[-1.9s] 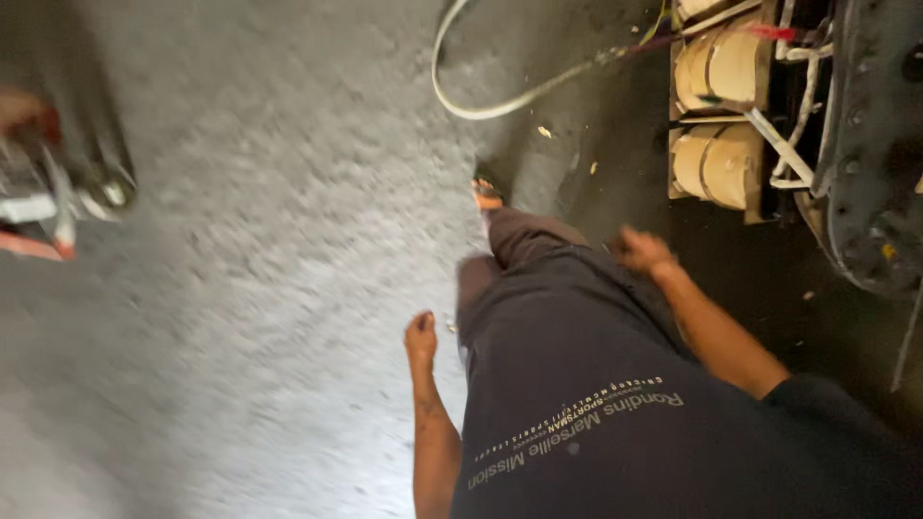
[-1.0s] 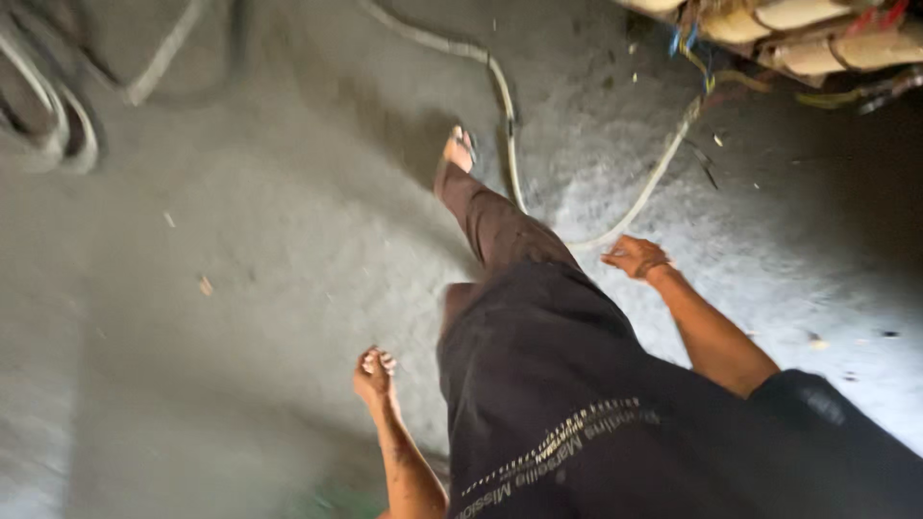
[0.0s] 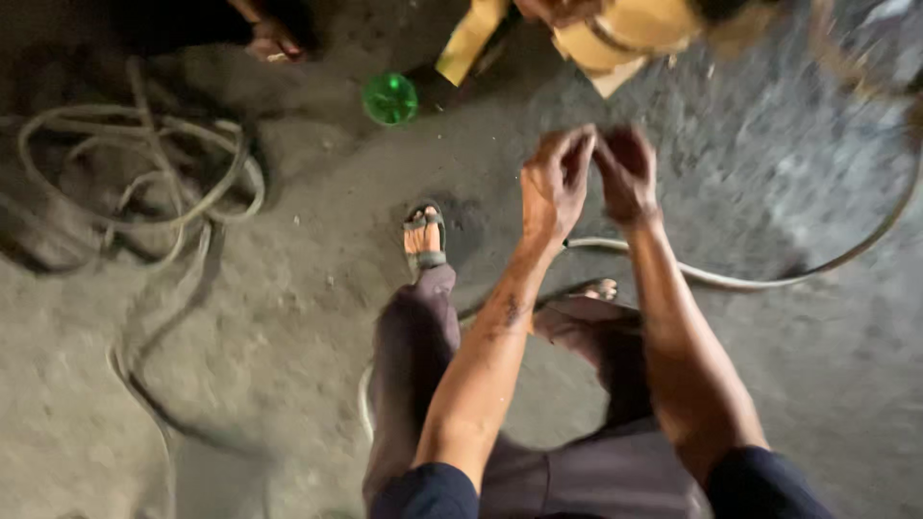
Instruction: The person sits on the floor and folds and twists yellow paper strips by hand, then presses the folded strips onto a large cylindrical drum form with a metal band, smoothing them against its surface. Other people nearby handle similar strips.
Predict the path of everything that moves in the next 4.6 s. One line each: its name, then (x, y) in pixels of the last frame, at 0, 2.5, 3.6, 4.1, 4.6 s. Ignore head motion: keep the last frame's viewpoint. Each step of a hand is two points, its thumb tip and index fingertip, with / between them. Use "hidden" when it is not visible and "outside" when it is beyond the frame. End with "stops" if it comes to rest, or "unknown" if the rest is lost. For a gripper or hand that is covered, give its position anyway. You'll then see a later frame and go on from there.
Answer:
left hand: (584, 148)/(582, 139) (627, 68)/(625, 60) (649, 60)/(648, 53) (686, 49)/(688, 38) (683, 59)/(683, 51)
right hand: (587, 137)/(594, 144) outside (690, 1)/outside unknown

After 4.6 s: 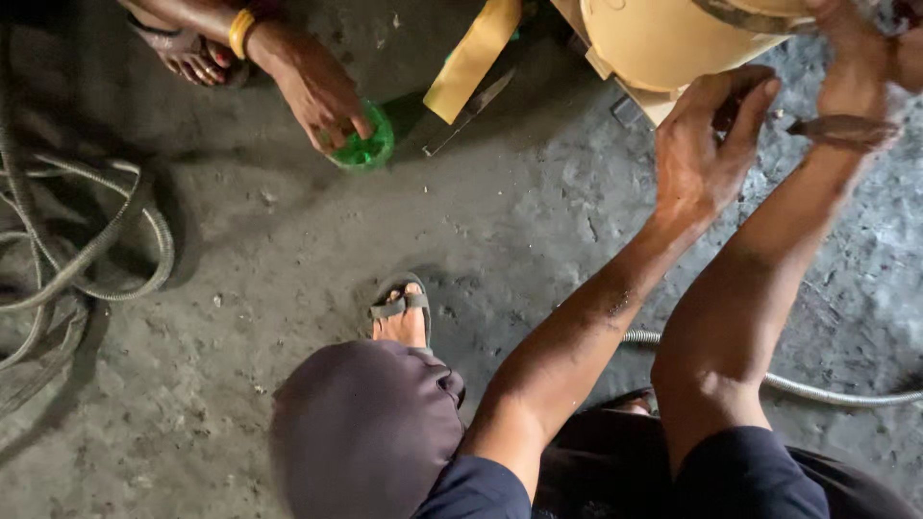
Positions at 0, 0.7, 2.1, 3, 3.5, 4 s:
left hand: (768, 92)/(761, 87) (784, 87)/(779, 88) (811, 83)/(808, 86) (760, 70)/(759, 69) (745, 83)/(745, 84) (757, 84)/(756, 86)
right hand: (816, 18)/outside (824, 3)/outside (864, 8)/outside outside (890, 2)/outside (860, 6)/outside

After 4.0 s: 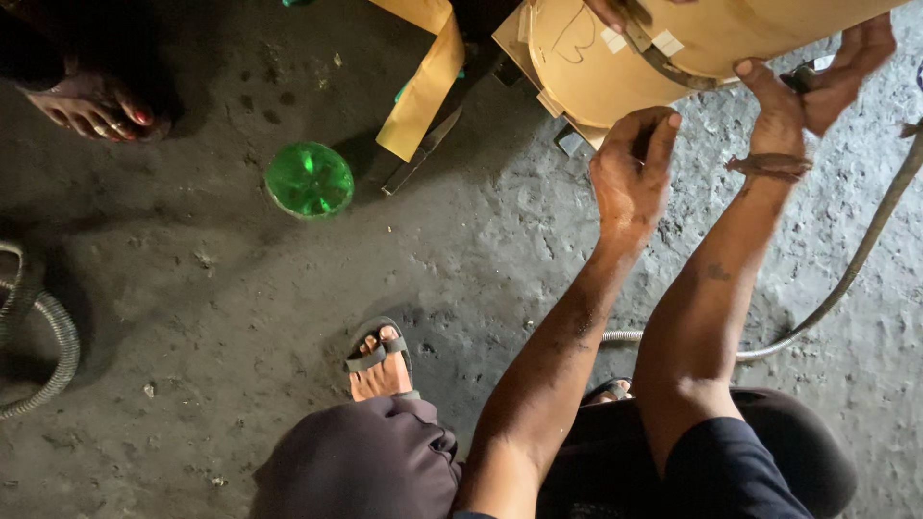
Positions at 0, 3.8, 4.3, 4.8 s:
long curled yellow paper strip: (423, 94) (423, 94) (374, 242) (397, 207)

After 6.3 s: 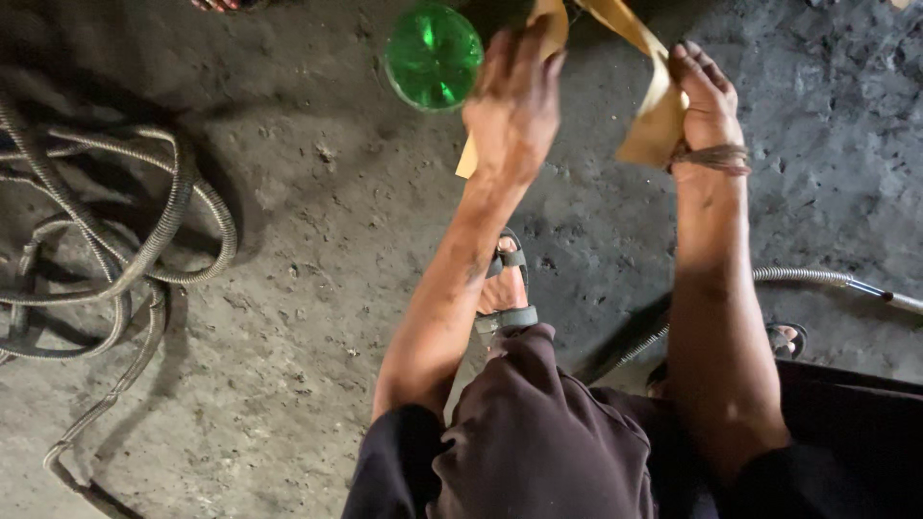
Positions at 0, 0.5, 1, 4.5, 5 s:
yellow paper strip, folded lengthwise: (646, 79) (681, 19) outside outside outside
long curled yellow paper strip: (512, 79) (526, 43) stops
right hand: (683, 48)/(682, 36) (779, 59)/(756, 56) (812, 55)/(793, 64) outside outside

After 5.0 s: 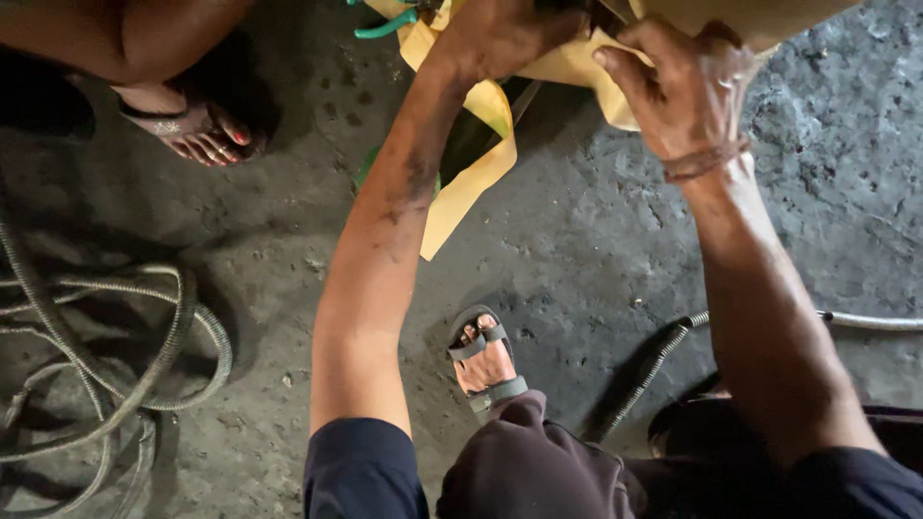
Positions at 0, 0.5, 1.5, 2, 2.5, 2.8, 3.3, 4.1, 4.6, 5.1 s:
yellow paper strip, folded lengthwise: (591, 61) (667, 92) (724, 17) (727, 6) (733, 6) outside (750, 1) (689, 1) (702, 50) (692, 67)
left hand: (576, 21)/(580, 8) (649, 21)/(628, 31) outside outside outside outside outside outside (725, 36)/(710, 11) (673, 69)/(668, 39)
right hand: (608, 55)/(629, 45) (680, 45)/(682, 35) (796, 73)/(808, 105) (796, 70)/(805, 71) (770, 79)/(785, 82) (832, 35)/(839, 36) (831, 28)/(825, 74) (775, 54)/(836, 41) (723, 50)/(774, 17) (736, 72)/(769, 50)

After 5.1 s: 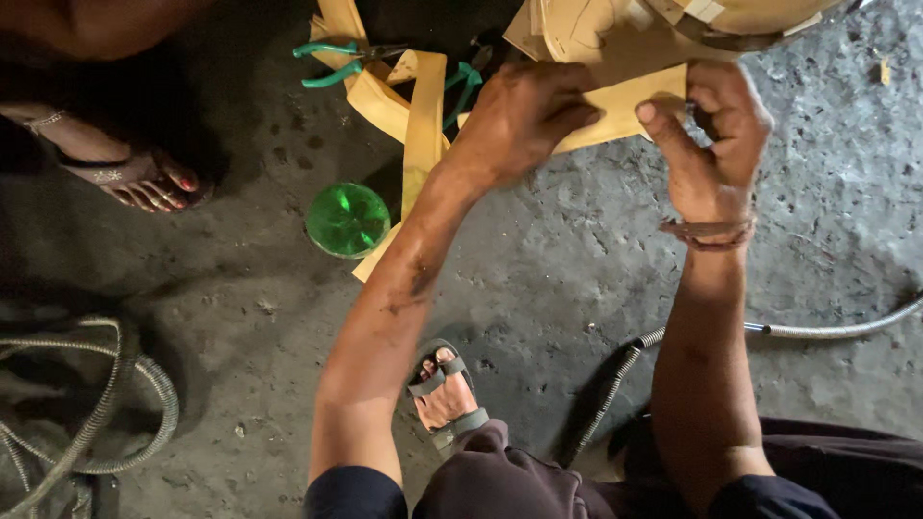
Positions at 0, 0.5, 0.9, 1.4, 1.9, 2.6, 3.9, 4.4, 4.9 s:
yellow paper strip, folded lengthwise: (613, 110) (619, 96) (558, 149) (570, 161) (529, 219) (527, 228) (548, 190) (535, 196) (526, 192)
left hand: (597, 111)/(591, 85) (539, 87)/(541, 60) (556, 123)/(535, 75) (574, 183)/(582, 166) (529, 196)/(565, 213) (532, 204)/(553, 213) (518, 212)/(525, 213) (507, 209)/(492, 221) (491, 211)/(496, 202)
right hand: (650, 113)/(676, 94) (679, 85)/(715, 116) (579, 126)/(597, 106) (575, 159)/(592, 146) (548, 159)/(562, 156) (542, 183)/(564, 186) (542, 177)/(555, 167) (520, 208)/(528, 187) (566, 176)/(556, 145)

